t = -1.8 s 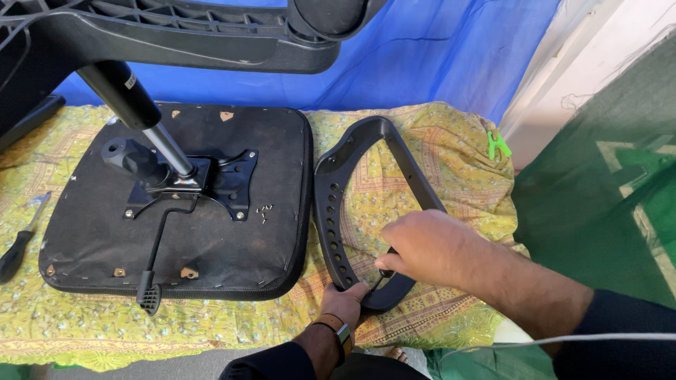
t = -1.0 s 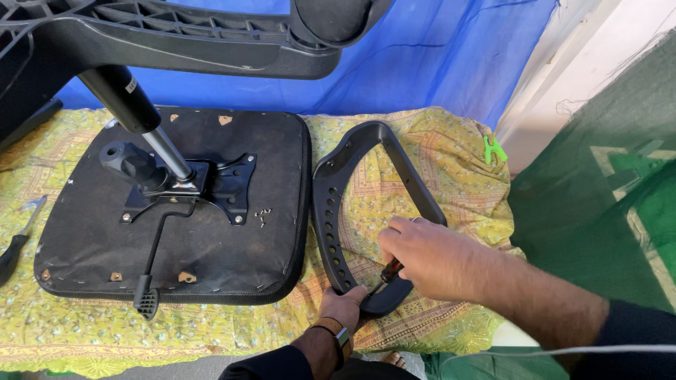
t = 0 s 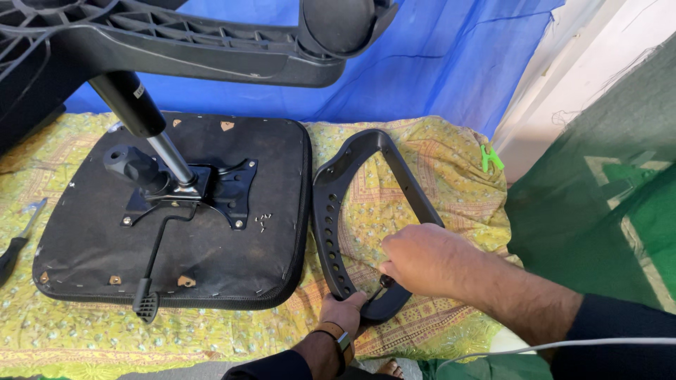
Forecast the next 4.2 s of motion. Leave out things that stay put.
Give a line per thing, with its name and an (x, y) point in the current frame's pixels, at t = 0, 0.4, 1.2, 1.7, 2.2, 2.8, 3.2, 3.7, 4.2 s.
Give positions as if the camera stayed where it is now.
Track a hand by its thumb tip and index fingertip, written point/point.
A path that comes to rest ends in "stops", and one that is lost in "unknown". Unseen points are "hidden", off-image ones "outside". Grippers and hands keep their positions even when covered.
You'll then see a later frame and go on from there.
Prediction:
black plastic loop armrest with holes: (328, 224) (329, 226) (330, 224) (330, 222) (339, 223) (345, 228) stops
screwdriver with red and black handle: (387, 281) (391, 281) (395, 285) (434, 261) (457, 266) (478, 252) (455, 262) (381, 260) (374, 255)
left hand: (362, 290)/(353, 295) (363, 292)/(353, 296) (364, 294)/(353, 297) (352, 278)/(350, 288) (371, 284)/(369, 288) (367, 254)/(372, 263) (359, 258)/(364, 267) (358, 260)/(365, 266) (364, 263)/(369, 268)
right hand: (386, 271)/(404, 265) (401, 289)/(409, 276) (396, 287)/(419, 277) (431, 287)/(453, 299) (423, 289)/(439, 291) (457, 281)/(459, 280) (443, 290)/(453, 294) (390, 285)/(403, 277) (374, 279)/(372, 280)

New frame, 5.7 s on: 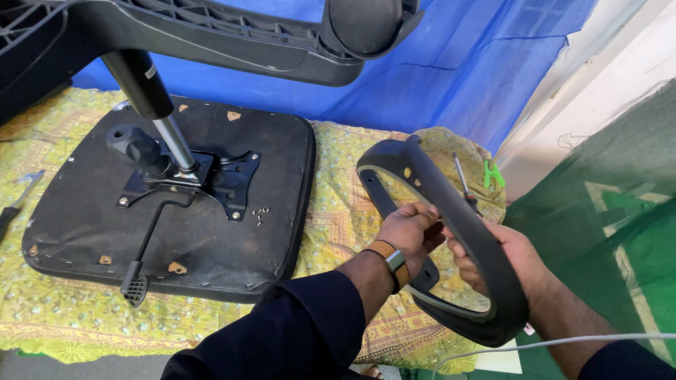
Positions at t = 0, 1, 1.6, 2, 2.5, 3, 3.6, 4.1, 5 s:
black plastic loop armrest with holes: (449, 206) (351, 235) (330, 244) (345, 267) (338, 216) (342, 212) (347, 279) (335, 250) (336, 249)
screwdriver with red and black handle: (471, 201) (383, 254) (363, 250) (276, 219) (253, 227) (262, 219) (315, 207) (387, 264) (379, 272)
left hand: (433, 210)/(432, 213) (368, 246)/(373, 251) (341, 263)/(345, 267) (343, 255)/(346, 262) (348, 257)/(346, 266) (342, 267)/(350, 265) stops
right hand: (473, 222)/(451, 235) (385, 280)/(398, 280) (366, 271)/(374, 263) (282, 229)/(285, 222) (264, 231)/(262, 227) (274, 225)/(277, 218) (305, 226)/(310, 223) (377, 284)/(378, 280) (366, 294)/(370, 293)

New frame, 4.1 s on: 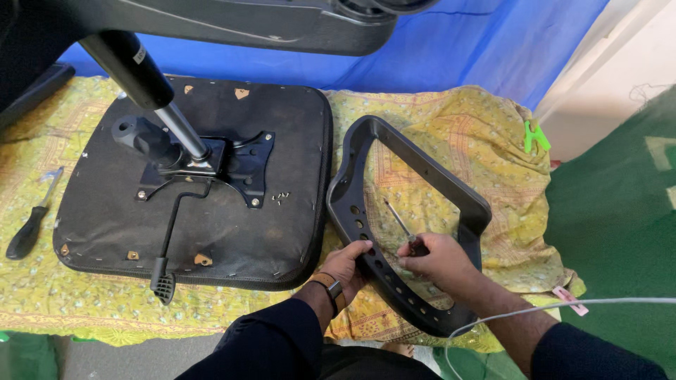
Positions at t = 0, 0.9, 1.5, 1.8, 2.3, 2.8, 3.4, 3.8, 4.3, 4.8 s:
screwdriver with red and black handle: (413, 241) (405, 248) (407, 252) (406, 249) (407, 251) (417, 242) (434, 235) (431, 238) (425, 239) (404, 238)
right hand: (402, 262)/(403, 257) (392, 272)/(396, 270) (397, 272)/(397, 269) (394, 260)/(402, 268) (391, 266)/(405, 276) (426, 270)/(428, 263) (455, 241)/(432, 229) (451, 244)/(430, 231) (449, 245)/(426, 230) (427, 229)/(420, 234)

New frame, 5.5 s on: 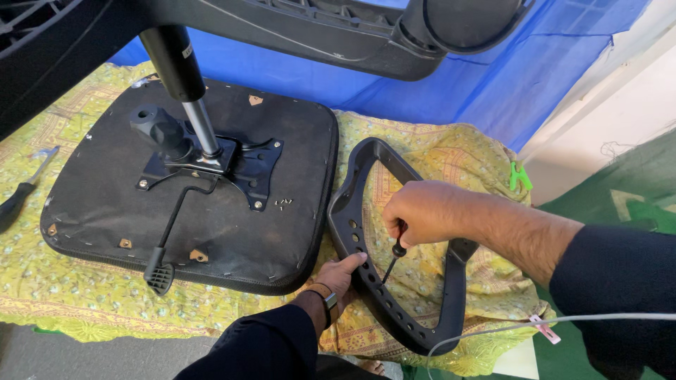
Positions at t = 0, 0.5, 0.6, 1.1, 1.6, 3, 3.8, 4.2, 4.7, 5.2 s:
black plastic loop armrest with holes: (351, 237) (350, 238) (350, 237) (350, 238) (351, 239) (353, 238) (352, 237) (358, 245) stops
screwdriver with red and black handle: (398, 250) (394, 245) (394, 244) (393, 249) (403, 258) (410, 259) (428, 248) (393, 256) (393, 248) (401, 254)
left hand: (364, 253)/(365, 261) (362, 252)/(365, 260) (363, 253)/(365, 260) (363, 253)/(366, 261) (365, 256)/(367, 262) (365, 253)/(366, 261) (363, 249)/(367, 259) (369, 260)/(371, 266) (382, 279)/(387, 285) (381, 289)/(383, 293)
right hand: (406, 244)/(399, 237) (405, 229)/(391, 221) (397, 230)/(391, 219) (405, 240)/(384, 229) (411, 258)/(402, 234) (437, 250)/(415, 238) (448, 264)/(461, 286) (396, 298)/(397, 297) (393, 291)/(396, 285) (402, 289)/(406, 292)

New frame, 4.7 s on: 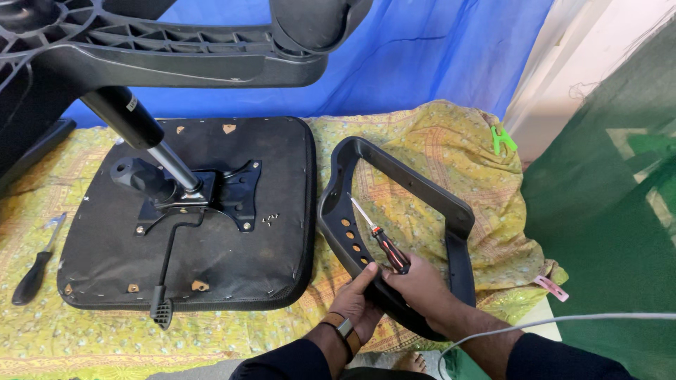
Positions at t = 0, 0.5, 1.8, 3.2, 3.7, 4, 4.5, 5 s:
screwdriver with red and black handle: (378, 233) (387, 237) (399, 253) (385, 253) (392, 247) (388, 250) (409, 262) (485, 252)
left hand: (372, 264)/(380, 270) (375, 275)/(379, 278) (369, 277)/(374, 283) (357, 271)/(369, 281) (360, 270)/(371, 281) (360, 270)/(369, 279) (360, 269)/(370, 279) (377, 273)/(383, 278)
right hand: (385, 274)/(388, 268) (392, 271)/(399, 273) (413, 246)/(411, 227) (406, 259)/(398, 243) (400, 243)/(401, 225) (397, 254)/(409, 240) (417, 259)/(449, 258) (454, 282)/(472, 283)

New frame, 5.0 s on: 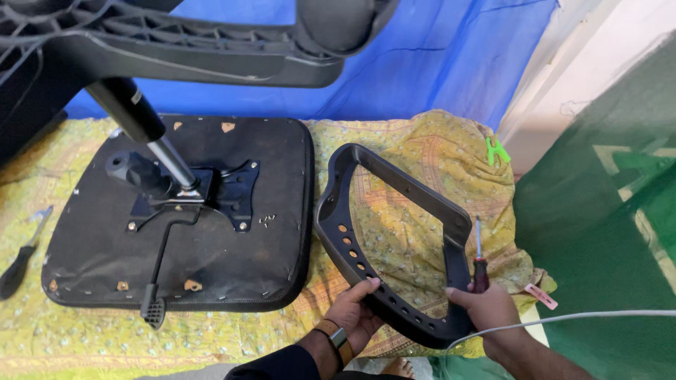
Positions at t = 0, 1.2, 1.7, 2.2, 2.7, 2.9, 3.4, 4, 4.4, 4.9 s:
black plastic loop armrest with holes: (344, 243) (348, 266) (342, 264) (339, 264) (345, 270) (342, 271) (348, 279) (347, 271) (343, 272) (350, 271)
screwdriver with red and black handle: (480, 262) (472, 259) (467, 257) (372, 227) (271, 201) (264, 201) (257, 211) (307, 189) (394, 231) (377, 242)
left hand: (373, 280)/(379, 285) (348, 271)/(349, 270) (343, 269)/(344, 265) (339, 264)/(344, 269) (341, 266)/(344, 268) (343, 266)/(346, 266) (345, 267)/(348, 270) (341, 267)/(334, 270) (341, 269)/(346, 270) (347, 270)/(350, 267)
right hand: (449, 290)/(466, 292) (465, 292)/(473, 284) (460, 288)/(473, 283) (376, 245)/(385, 236) (270, 210)/(281, 205) (267, 211)/(277, 208) (264, 219)/(273, 211) (296, 203)/(305, 206) (375, 246)/(380, 250) (361, 256)/(369, 257)

